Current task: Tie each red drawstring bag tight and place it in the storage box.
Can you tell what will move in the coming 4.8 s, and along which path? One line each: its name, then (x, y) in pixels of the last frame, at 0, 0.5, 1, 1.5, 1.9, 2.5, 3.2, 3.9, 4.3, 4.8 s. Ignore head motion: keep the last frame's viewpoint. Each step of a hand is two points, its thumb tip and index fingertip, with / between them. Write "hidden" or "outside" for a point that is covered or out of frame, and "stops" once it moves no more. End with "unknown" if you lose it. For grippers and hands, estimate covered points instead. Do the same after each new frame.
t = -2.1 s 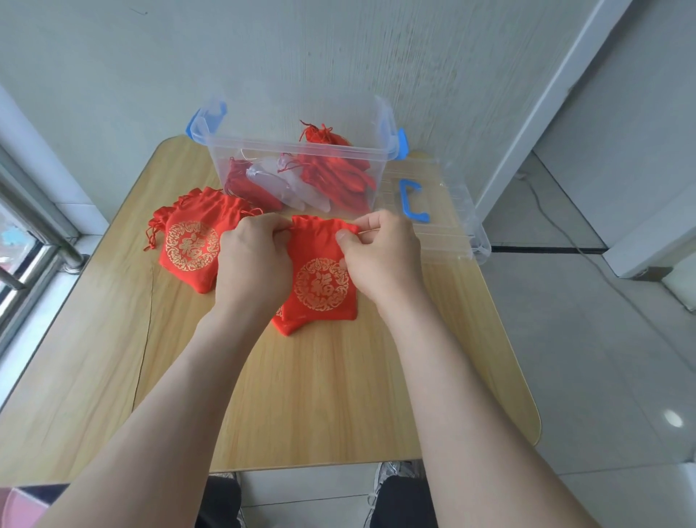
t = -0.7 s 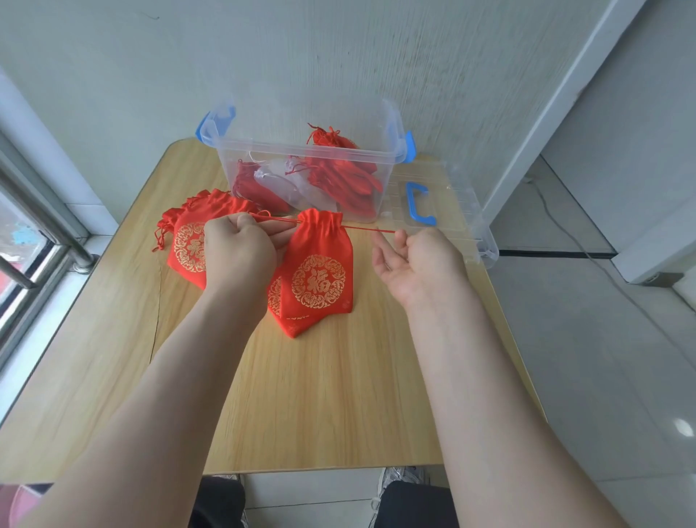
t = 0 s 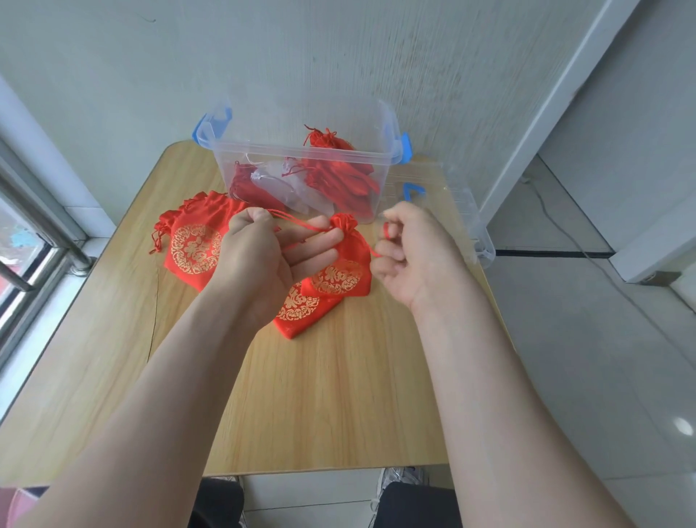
red drawstring bag with gold emblem: (339, 265) (328, 253) (330, 271) (330, 282) (330, 291) (337, 283) (344, 293) (340, 291) (331, 295) (333, 293)
left hand: (264, 214)/(279, 214) (297, 220)/(298, 227) (311, 234)/(314, 240) (312, 241)/(316, 246) (321, 238)/(324, 244) (322, 259)/(323, 273) (334, 276)/(334, 288) (336, 261)/(330, 283) (330, 259)/(322, 277) (319, 263)/(321, 280)
right hand: (382, 224)/(394, 223) (347, 239)/(343, 238) (316, 304)/(321, 287) (323, 273)/(318, 279) (307, 263)/(310, 261) (337, 241)/(343, 247) (354, 253)/(337, 229) (345, 249)/(333, 231) (326, 272)/(320, 253) (325, 273)/(314, 261)

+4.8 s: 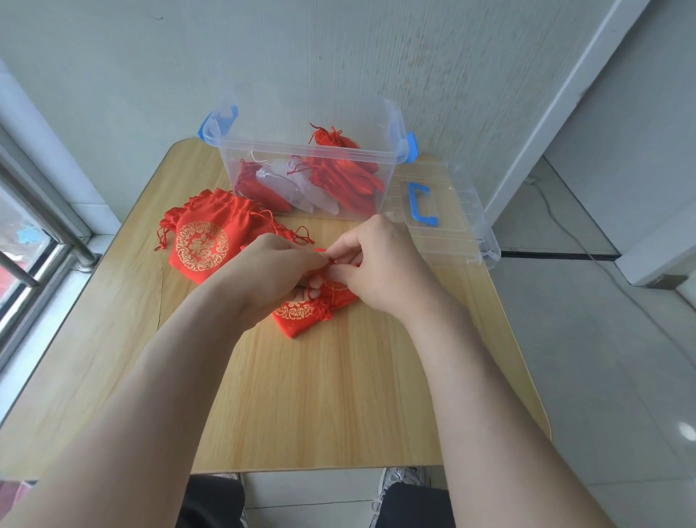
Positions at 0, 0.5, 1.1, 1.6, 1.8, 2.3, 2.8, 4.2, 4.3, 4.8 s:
red drawstring bag with gold emblem: (337, 291) (328, 250) (337, 259) (339, 251) (338, 249) (343, 243) (344, 246) (361, 348) (361, 357) (347, 376)
left hand: (323, 261)/(325, 278) (303, 267)/(309, 255) (333, 268)/(337, 267) (329, 235)/(312, 271) (317, 226)/(312, 265) (295, 234)/(283, 267) (291, 250)/(277, 264) (322, 359)/(326, 373) (319, 368)/(323, 381) (320, 372)/(314, 394)
right hand: (329, 271)/(319, 259) (336, 252)/(332, 258) (337, 255)/(340, 267) (337, 256)/(343, 264) (337, 257)/(338, 267) (353, 254)/(357, 270) (361, 268)/(346, 264) (374, 346)/(382, 377) (371, 356)/(382, 398) (379, 359)/(381, 398)

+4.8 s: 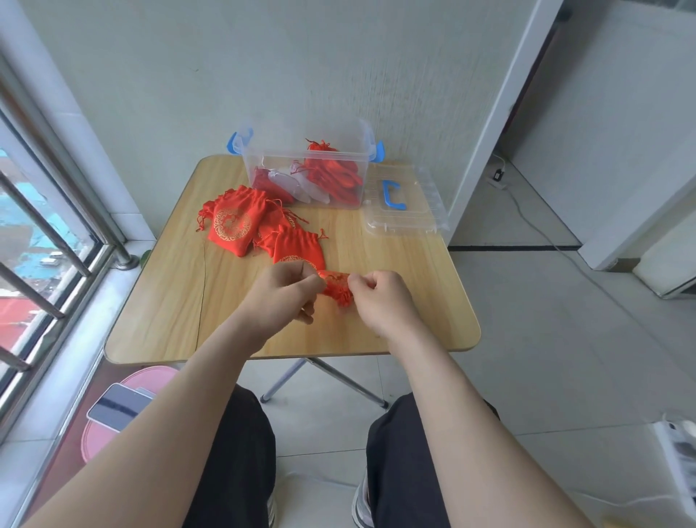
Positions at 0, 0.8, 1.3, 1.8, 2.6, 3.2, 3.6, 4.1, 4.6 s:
red drawstring bag with gold emblem: (336, 286) (330, 280) (325, 302) (330, 293) (317, 289) (319, 286) (317, 276) (315, 276) (324, 280)
left hand: (318, 284)/(315, 294) (314, 264)/(312, 271) (318, 269)/(324, 288) (323, 274)/(324, 297) (322, 293)/(325, 301) (326, 317)/(328, 328) (321, 294)/(324, 304) (326, 303)/(329, 304) (330, 300)/(322, 290)
right hand: (357, 277)/(359, 302) (330, 278)/(344, 288) (331, 279)/(325, 275) (330, 283)/(334, 290) (341, 285)/(331, 290) (340, 282)/(332, 279) (325, 307)/(322, 288) (329, 296)/(318, 294) (331, 294)/(328, 293)

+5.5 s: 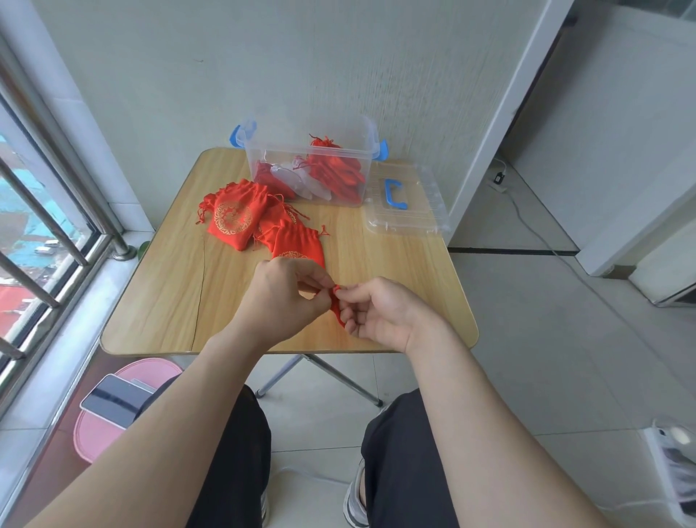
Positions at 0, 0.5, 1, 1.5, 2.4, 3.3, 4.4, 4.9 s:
red drawstring bag with gold emblem: (337, 307) (339, 314) (335, 306) (338, 313) (334, 308) (326, 280) (334, 250) (340, 183)
left hand: (321, 295)/(330, 290) (328, 294)/(321, 300) (301, 259)/(295, 292) (331, 287)/(327, 296) (305, 269)/(297, 292) (292, 261)/(308, 260) (298, 209)/(313, 211) (286, 190)/(297, 186)
right hand: (334, 302)/(331, 297) (332, 304)/(330, 296) (333, 301)/(332, 295) (335, 300)/(335, 294) (332, 301)/(325, 290) (343, 276)/(340, 279) (338, 255)/(335, 249) (336, 189)/(346, 175)

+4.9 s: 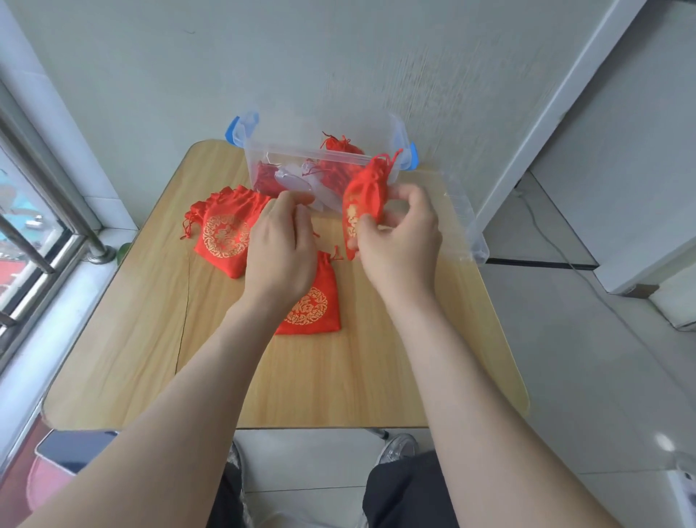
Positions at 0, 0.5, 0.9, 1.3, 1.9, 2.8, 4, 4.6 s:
red drawstring bag with gold emblem: (365, 204) (363, 110) (345, 136) (360, 142) stops
red drawstring bag with gold emblem: (310, 298) (310, 298) (313, 284) (330, 270) (345, 239) (365, 221) (354, 223) (357, 238)
left hand: (296, 210)/(310, 204) (302, 257)/(313, 244) (307, 269)/(305, 246) (314, 246)/(322, 236) (306, 227)/(317, 193) (307, 196)/(313, 207) (287, 201)/(281, 184) (280, 192)/(281, 182)
right hand: (363, 213)/(376, 196) (364, 122)/(363, 110) (367, 139)/(354, 144) (361, 203)/(345, 187) (370, 218)/(356, 226) (383, 209)/(372, 203) (406, 228)/(404, 200) (397, 232)/(377, 202)

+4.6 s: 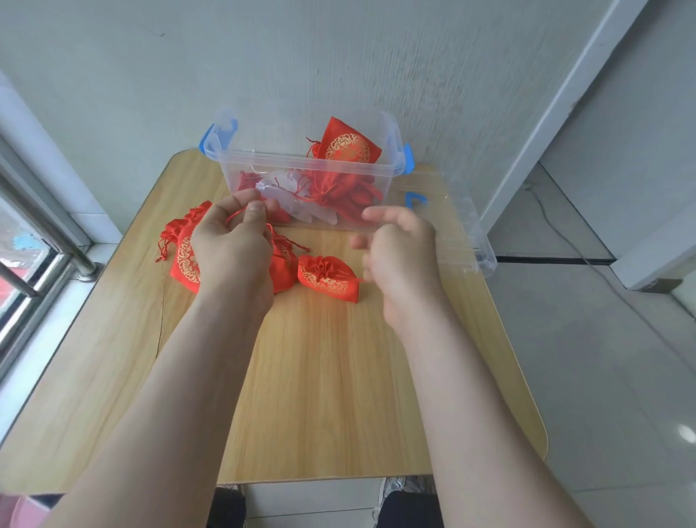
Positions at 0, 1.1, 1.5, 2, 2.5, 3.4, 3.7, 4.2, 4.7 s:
red drawstring bag with gold emblem: (328, 278) (338, 281) (340, 276) (345, 278) (340, 279) (322, 276) (330, 274) (329, 250) (340, 261)
left hand: (255, 209)/(256, 198) (333, 266)/(341, 266) (330, 260)/(331, 270) (353, 269)/(354, 281) (347, 250)/(347, 278) (327, 234)/(335, 259) (322, 228)/(330, 262) (311, 251)/(316, 247) (324, 256)/(340, 250)
right hand: (388, 250)/(364, 217) (339, 242)/(332, 258) (360, 237)/(356, 209) (352, 227)/(342, 208) (363, 229)/(353, 202) (333, 253)/(323, 240) (332, 247)/(327, 246) (351, 251)/(344, 266) (346, 237)/(336, 245)

